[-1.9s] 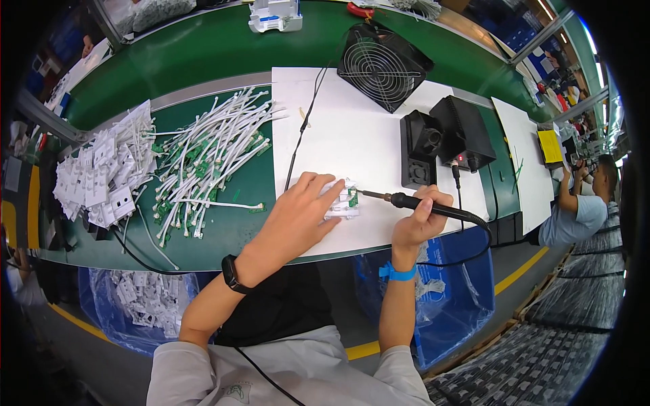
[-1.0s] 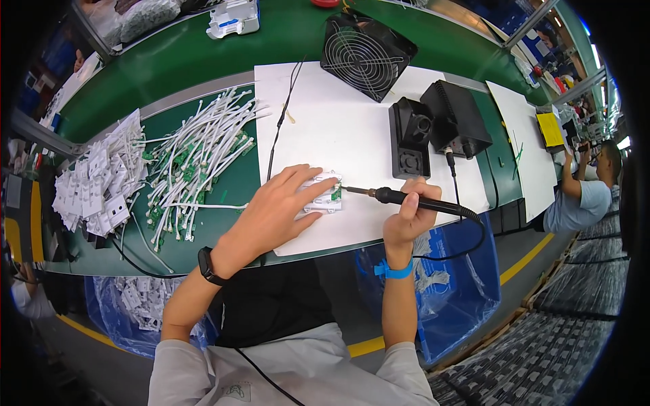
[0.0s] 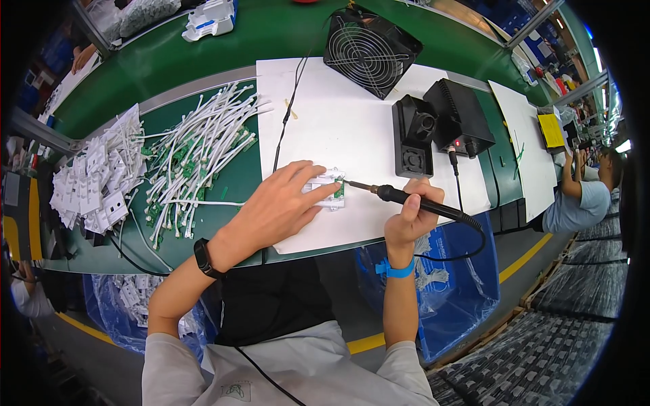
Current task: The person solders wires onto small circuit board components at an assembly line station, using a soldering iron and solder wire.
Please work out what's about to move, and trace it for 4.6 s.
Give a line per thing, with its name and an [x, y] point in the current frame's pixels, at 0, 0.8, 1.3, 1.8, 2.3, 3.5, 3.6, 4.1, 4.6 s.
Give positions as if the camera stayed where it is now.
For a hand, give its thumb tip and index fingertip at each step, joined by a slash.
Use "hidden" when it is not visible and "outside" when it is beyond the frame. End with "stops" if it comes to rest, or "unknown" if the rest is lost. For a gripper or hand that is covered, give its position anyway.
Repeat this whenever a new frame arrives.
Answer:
black soldering iron: [392, 194] [390, 206] [390, 206] [393, 208] [414, 193] [381, 187] [381, 186] [383, 186] [407, 192]
white plastic housing with green circuit board: [326, 189] [324, 187] [324, 187] [324, 187] [333, 188] [341, 182] stops
right hand: [412, 192]/[411, 191] [410, 203]/[409, 199] [407, 203]/[408, 201] [411, 204]/[410, 202] [435, 201]/[434, 198] [392, 190]/[400, 186] [391, 189]/[399, 185] [394, 185]/[400, 185] [425, 196]/[427, 192]

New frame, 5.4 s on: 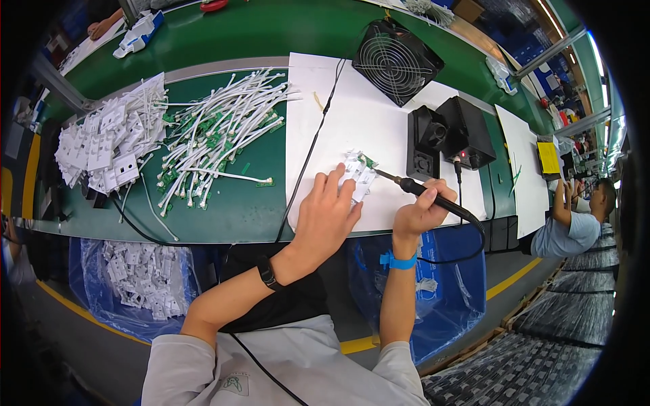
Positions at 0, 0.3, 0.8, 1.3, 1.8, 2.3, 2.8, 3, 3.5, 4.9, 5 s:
black soldering iron: [412, 187] [424, 190] [448, 191] [406, 218] [365, 231] [480, 190] [461, 142] [460, 139] [450, 135] [456, 146] [456, 146]
white plastic housing with green circuit board: [357, 173] [355, 171] [347, 172] [348, 173] [350, 172] [356, 173] [357, 173] [359, 174] [276, 88] [132, 68] [132, 68]
left hand: [354, 204]/[349, 184] [355, 204]/[350, 183] [358, 203]/[347, 186] [353, 207]/[347, 189] [355, 202]/[348, 187] [350, 202]/[345, 185] [361, 199]/[351, 178] [360, 200]/[350, 180] [296, 150]/[274, 125] [219, 323]/[218, 314] [220, 331]/[222, 314]
right hand: [429, 185]/[428, 186] [445, 196]/[443, 196] [448, 222]/[454, 205] [386, 261]/[386, 244] [341, 272]/[342, 259] [492, 208]/[487, 192] [454, 133]/[451, 134] [454, 128]/[455, 136] [447, 133]/[450, 133] [305, 288]/[299, 289] [298, 289]/[292, 288]

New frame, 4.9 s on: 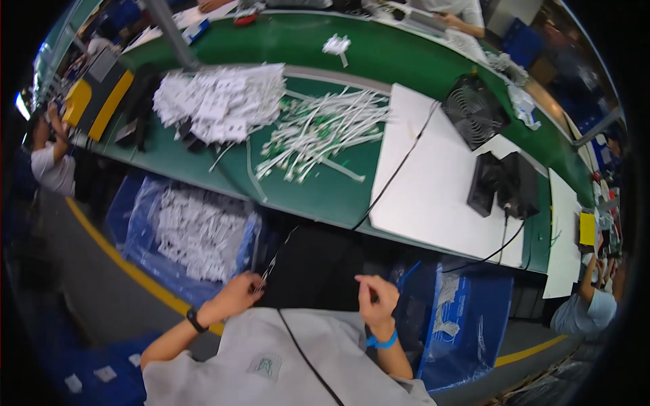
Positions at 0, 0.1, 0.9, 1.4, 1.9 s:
left hand: [259, 295]/[261, 286] [257, 302]/[265, 288] [267, 305]/[264, 303] [288, 312]/[290, 298] [217, 335]/[216, 303]
right hand: [360, 280]/[356, 278] [352, 280]/[348, 276] [294, 321]/[294, 306] [315, 309]/[317, 297] [322, 306]/[324, 298]

